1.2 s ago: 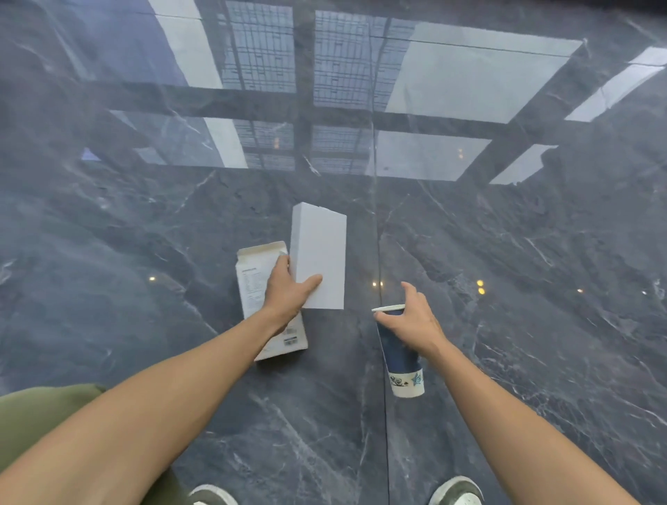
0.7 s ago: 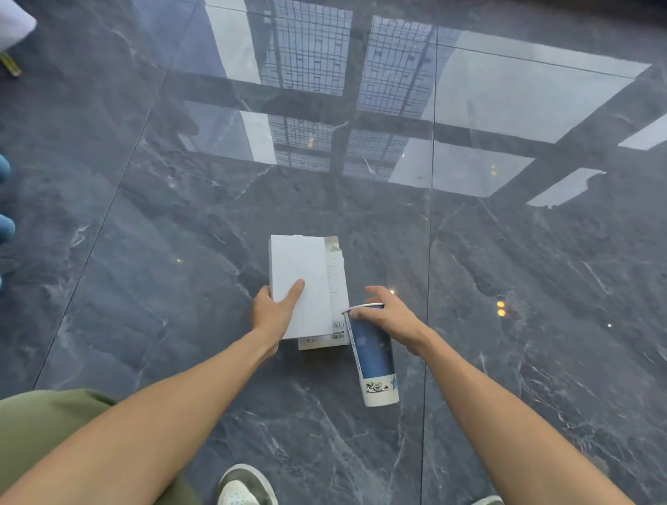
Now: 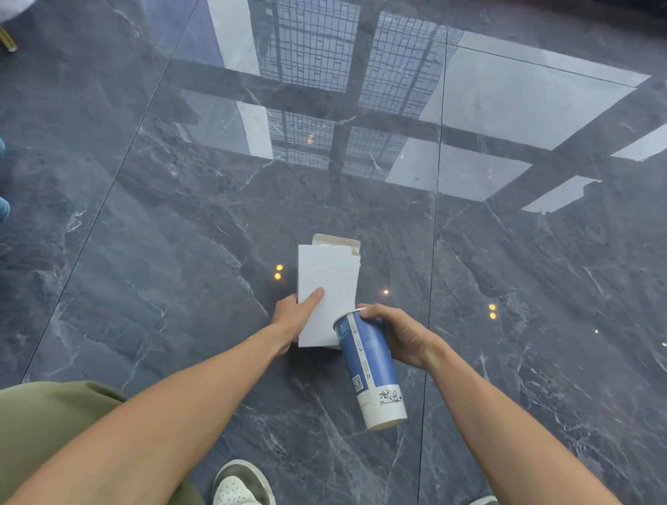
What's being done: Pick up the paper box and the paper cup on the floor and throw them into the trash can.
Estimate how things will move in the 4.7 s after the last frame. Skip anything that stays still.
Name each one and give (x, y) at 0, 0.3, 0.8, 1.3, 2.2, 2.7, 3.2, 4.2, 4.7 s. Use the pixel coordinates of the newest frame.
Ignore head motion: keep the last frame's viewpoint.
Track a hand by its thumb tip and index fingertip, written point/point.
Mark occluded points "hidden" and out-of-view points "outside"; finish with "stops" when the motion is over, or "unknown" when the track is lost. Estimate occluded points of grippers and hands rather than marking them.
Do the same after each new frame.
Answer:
plain white paper box: (325, 294) (344, 292) (371, 270) hidden hidden hidden hidden hidden hidden
printed white box with open flap: (351, 273) (325, 271) (321, 184) hidden hidden hidden hidden hidden hidden
blue and white paper cup: (370, 369) (386, 373) (520, 499) hidden hidden hidden hidden hidden hidden
left hand: (319, 290)/(312, 301) (346, 290)/(320, 293) (383, 284)/(304, 254) unknown
right hand: (356, 316)/(346, 321) (365, 316)/(354, 323) (466, 308)/(423, 323) unknown

